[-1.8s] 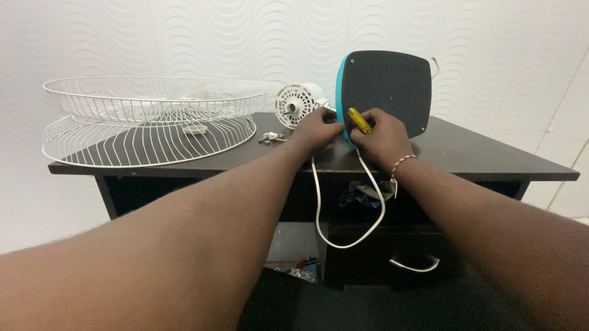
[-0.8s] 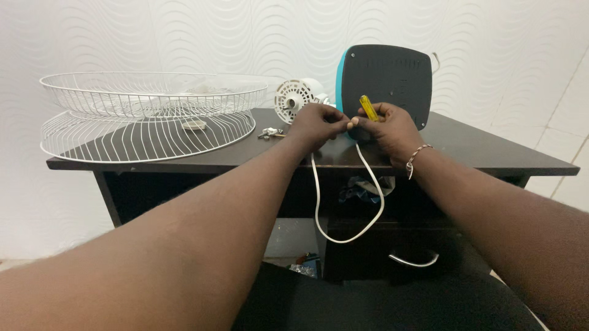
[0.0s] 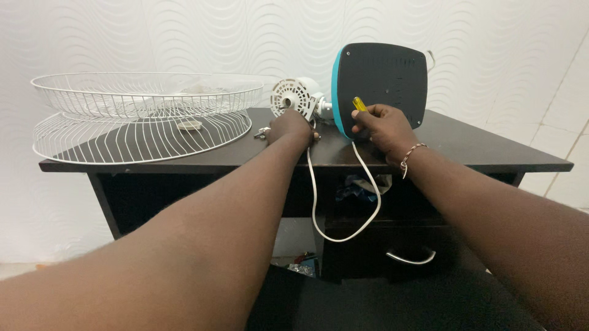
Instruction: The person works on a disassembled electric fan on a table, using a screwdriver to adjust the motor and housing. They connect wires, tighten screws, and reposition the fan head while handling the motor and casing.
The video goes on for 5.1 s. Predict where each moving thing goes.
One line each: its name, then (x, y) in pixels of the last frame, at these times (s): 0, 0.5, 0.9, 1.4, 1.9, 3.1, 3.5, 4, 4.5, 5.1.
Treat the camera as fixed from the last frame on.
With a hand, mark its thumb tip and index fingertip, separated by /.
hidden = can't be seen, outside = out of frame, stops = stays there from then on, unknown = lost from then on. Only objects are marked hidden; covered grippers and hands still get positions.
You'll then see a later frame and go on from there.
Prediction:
electric fan body with black and teal base: (382, 88) (382, 88) (382, 88) (386, 90) (366, 89) (347, 87) stops
yellow-handled screwdriver: (363, 109) (363, 108) (376, 108) (397, 118) (408, 112) (408, 118) (412, 120) (411, 149) stops
left hand: (313, 133)/(299, 128) (311, 121)/(310, 120) (318, 113)/(315, 111) (354, 120)/(330, 113) (317, 108)/(305, 105) (365, 141)/(379, 96) (365, 140)/(380, 94) (362, 142)/(381, 98) (364, 136)/(375, 94) (324, 104)/(285, 102)
right hand: (354, 113)/(355, 120) (355, 112)/(356, 120) (372, 102)/(365, 113) (395, 99)/(388, 109) (407, 97)/(397, 107) (412, 97)/(403, 108) (398, 115)/(410, 119) (400, 147)/(405, 144) (400, 143)/(405, 145) (397, 141)/(406, 145)

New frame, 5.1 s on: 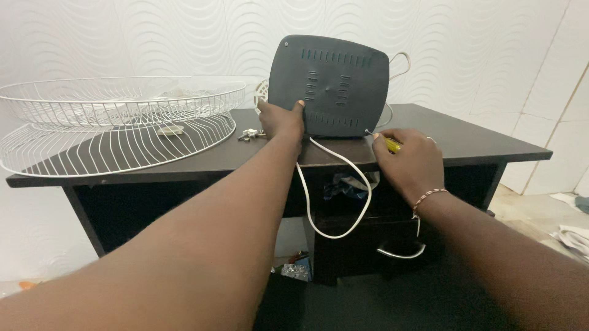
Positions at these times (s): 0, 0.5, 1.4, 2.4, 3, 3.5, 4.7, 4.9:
yellow-handled screwdriver: (389, 143) (390, 136) (392, 123) (389, 127) stops
left hand: (304, 105)/(265, 104) (298, 106)/(273, 106) (298, 106)/(278, 103) (299, 104)/(274, 94) (298, 105)/(274, 95) (299, 104)/(274, 95) (300, 103)/(276, 94) (300, 103)/(281, 96)
right hand: (376, 139)/(385, 142) (378, 132)/(388, 138) (375, 114)/(384, 137) (388, 137)/(387, 126) (384, 117)/(384, 143) (383, 126)/(391, 138) stops

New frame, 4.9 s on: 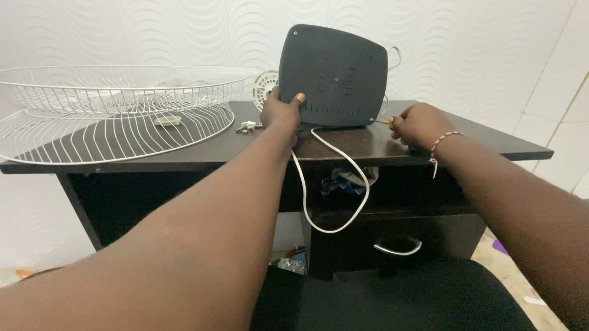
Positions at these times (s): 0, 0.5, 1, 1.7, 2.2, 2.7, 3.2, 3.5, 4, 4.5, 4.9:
right hand: (391, 122)/(395, 136) (389, 125)/(388, 120) (385, 125)/(389, 137) (390, 124)/(393, 136) (388, 124)/(386, 130) (390, 125)/(390, 133) (389, 134)/(387, 125) (392, 125)/(388, 133) (391, 119)/(392, 135) (393, 125)/(394, 130) (393, 128)/(393, 123)

